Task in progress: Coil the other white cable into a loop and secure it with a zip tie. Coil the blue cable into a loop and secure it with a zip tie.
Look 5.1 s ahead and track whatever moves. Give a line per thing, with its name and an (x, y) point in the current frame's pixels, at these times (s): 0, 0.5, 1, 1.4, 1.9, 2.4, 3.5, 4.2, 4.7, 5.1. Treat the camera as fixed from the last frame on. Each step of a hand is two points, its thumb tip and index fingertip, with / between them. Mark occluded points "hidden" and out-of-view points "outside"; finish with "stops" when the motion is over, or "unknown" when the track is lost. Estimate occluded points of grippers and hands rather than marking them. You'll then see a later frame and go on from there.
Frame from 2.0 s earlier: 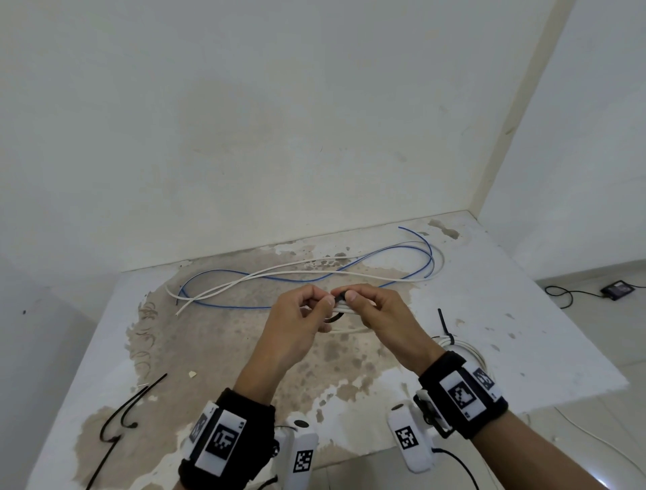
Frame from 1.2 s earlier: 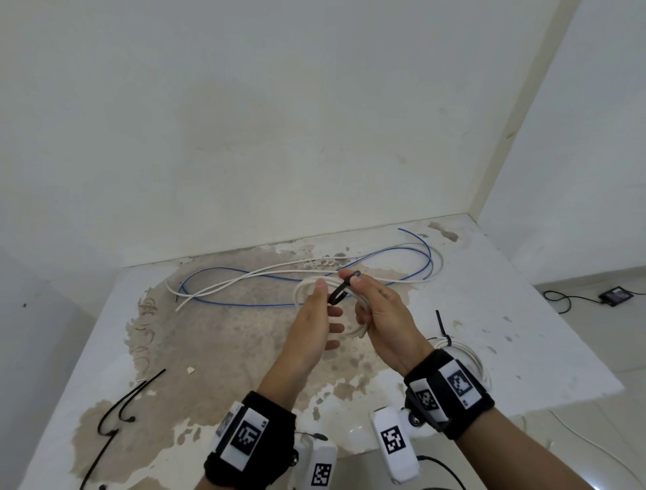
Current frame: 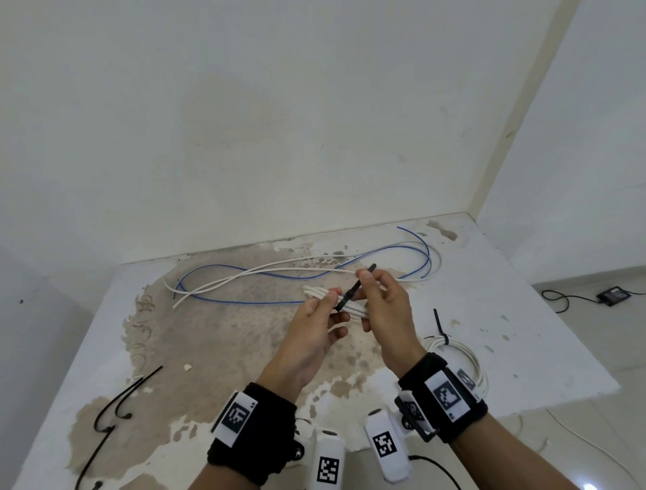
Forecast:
white cable: (339, 306) (334, 308) (336, 308) (340, 313) (347, 320) (364, 322) (383, 333) (379, 384) (388, 360) (402, 365)
black zip tie: (352, 290) (350, 284) (355, 286) (356, 290) (359, 293) (377, 294) (370, 321) (378, 373) (389, 350) (389, 372)
left hand: (336, 291)/(347, 293) (333, 292)/(346, 298) (350, 288)/(356, 306) (352, 299)/(360, 307) (361, 309)/(364, 318) (364, 293)/(372, 308) (372, 308)/(385, 327) (371, 342)/(374, 352) (357, 351)/(362, 363) (366, 327)/(367, 329)
right hand: (364, 273)/(355, 282) (348, 281)/(348, 294) (353, 283)/(353, 294) (355, 293)/(351, 307) (360, 294)/(356, 305) (372, 297)/(368, 300) (387, 342)/(380, 341) (410, 351)/(400, 328) (411, 348)/(410, 356) (407, 366)/(412, 355)

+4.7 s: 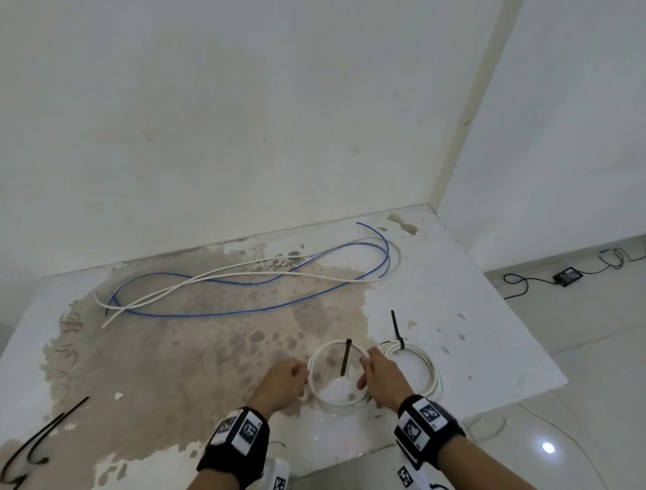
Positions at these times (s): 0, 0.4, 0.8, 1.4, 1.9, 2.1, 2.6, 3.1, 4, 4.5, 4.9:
white cable: (338, 374) (344, 389) stops
black zip tie: (345, 357) (347, 376) stops
blue cable: (250, 284) (250, 284) (250, 284) (258, 281) (273, 268) (280, 220) (332, 184) (321, 239) (292, 224) (281, 262) (283, 261)
left hand: (304, 367)/(310, 380) (316, 338)/(319, 339) (354, 398)/(348, 367) (345, 376)/(349, 362) (357, 383)/(354, 373) (354, 381)/(353, 376) (346, 334)/(341, 308) (302, 294)/(305, 314) (294, 236)/(312, 244) (263, 240)/(292, 234) (270, 256)/(291, 232)
right hand: (363, 358)/(363, 366) (359, 378)/(366, 364) (392, 272)/(397, 278) (375, 267)/(387, 268) (382, 209)/(384, 204) (406, 147)/(406, 140) (447, 49)/(451, 34) (450, 96)/(450, 85) (290, 236)/(294, 240) (282, 259)/(277, 275) (280, 265)/(261, 275)

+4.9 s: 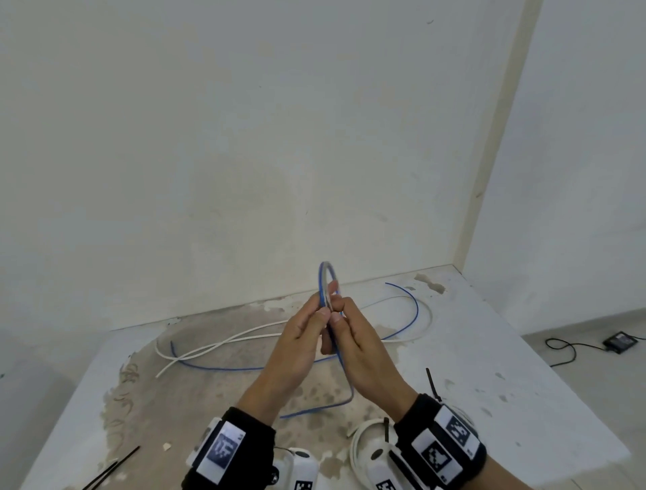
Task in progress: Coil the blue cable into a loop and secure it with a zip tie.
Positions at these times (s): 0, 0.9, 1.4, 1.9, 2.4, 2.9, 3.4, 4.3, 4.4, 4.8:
blue cable: (329, 313) (278, 317) (317, 362) (317, 361) (298, 350) (293, 347) (279, 341) (302, 350) (302, 350) (305, 358)
left hand: (325, 306)/(342, 286) (243, 271)/(254, 269) (282, 320)/(293, 333) (293, 353)/(313, 364) (279, 323)/(294, 324) (268, 328)/(277, 325) (245, 323)/(250, 329) (269, 332)/(286, 318) stops
right hand: (334, 312)/(319, 320) (339, 408)/(331, 404) (384, 324)/(386, 315) (358, 299)/(345, 304) (292, 350)/(293, 329) (286, 403)/(273, 398) (311, 372)/(309, 365) (331, 326)/(324, 298) (334, 326)/(319, 302) (335, 326)/(317, 315)

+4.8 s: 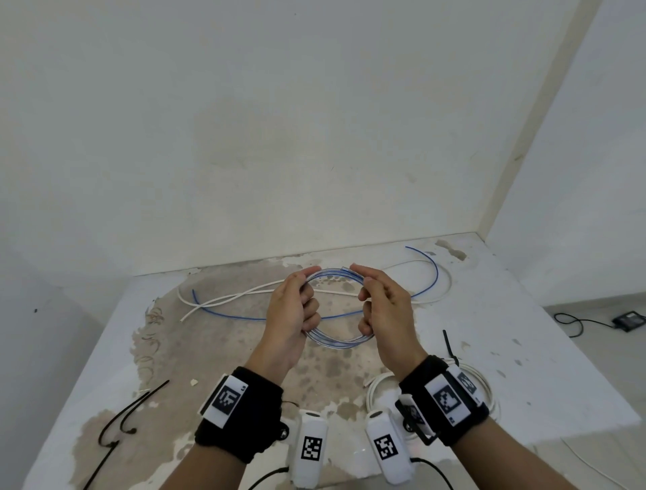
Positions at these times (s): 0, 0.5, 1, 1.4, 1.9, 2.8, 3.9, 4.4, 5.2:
blue cable: (338, 308) (333, 330) (319, 305) (300, 325) (268, 382) (278, 375) (313, 334) (319, 335) (329, 351)
black zip tie: (136, 406) (136, 406) (136, 406) (136, 406) (122, 411) (195, 361) (289, 388) (295, 379) (312, 316)
left hand: (304, 279)/(321, 269) (315, 279)/(325, 284) (287, 287)/(292, 295) (246, 331)/(261, 331) (129, 454)/(127, 441) (216, 376)/(216, 378) (309, 355)/(322, 372) (325, 340)/(337, 353) (313, 315)/(322, 327)
right hand: (369, 279)/(352, 267) (346, 288)/(327, 278) (352, 270)/(342, 298) (319, 288)/(323, 315) (281, 343)/(287, 366) (290, 340)/(294, 363) (324, 336)/(326, 366) (329, 331)/(328, 331) (329, 322)/(321, 324)

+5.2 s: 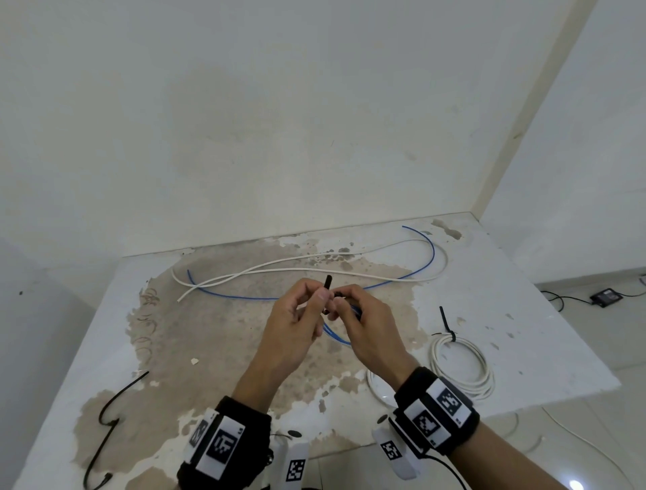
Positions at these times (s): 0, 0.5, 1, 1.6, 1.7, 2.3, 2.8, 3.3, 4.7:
blue cable: (339, 325) (337, 331) (334, 331) (333, 334) (332, 334) (340, 322) (335, 313) (336, 311) (358, 324)
black zip tie: (327, 289) (328, 302) (324, 299) (326, 296) (326, 296) (336, 293) (338, 295) (342, 294) (364, 278)
left hand: (324, 289)/(333, 301) (318, 306)/(326, 317) (313, 303)/(321, 312) (320, 299)/(319, 305) (321, 298)/(318, 302) (311, 299)/(322, 305) (327, 287)/(342, 289) (336, 282)/(344, 302) (356, 290)/(360, 301)
right hand: (338, 296)/(330, 299) (340, 295)/(327, 291) (335, 292)/(322, 289) (331, 299)/(322, 298) (330, 302)/(322, 303) (351, 282)/(346, 291) (350, 287)/(349, 298) (346, 283)/(348, 297) (369, 258)/(359, 274)

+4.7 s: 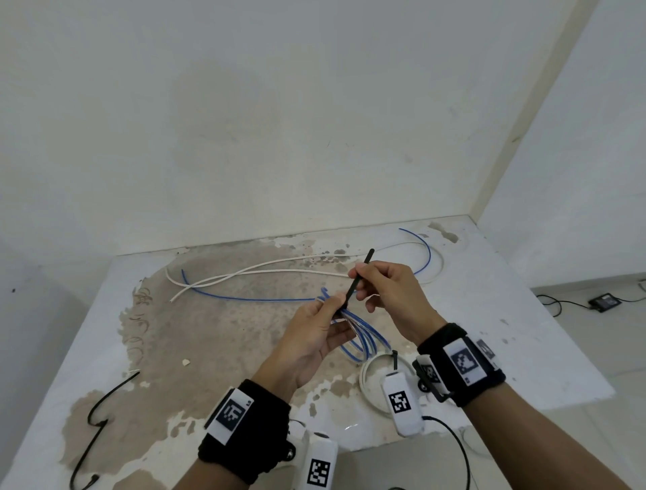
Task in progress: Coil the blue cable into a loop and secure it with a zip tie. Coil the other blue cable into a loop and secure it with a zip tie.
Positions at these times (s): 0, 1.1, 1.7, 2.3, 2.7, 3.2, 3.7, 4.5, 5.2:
blue cable: (351, 327) (319, 388) (325, 390) stops
black zip tie: (355, 282) (315, 381) stops
blue cable: (313, 298) (313, 298) (313, 298) (313, 298) (313, 298) hidden hidden (359, 252) (341, 219)
left hand: (345, 294)/(349, 307) (295, 368)/(301, 367) (321, 394)/(298, 369) unknown
right hand: (359, 263)/(350, 278) (340, 374)/(336, 356) (376, 315)/(376, 309) unknown

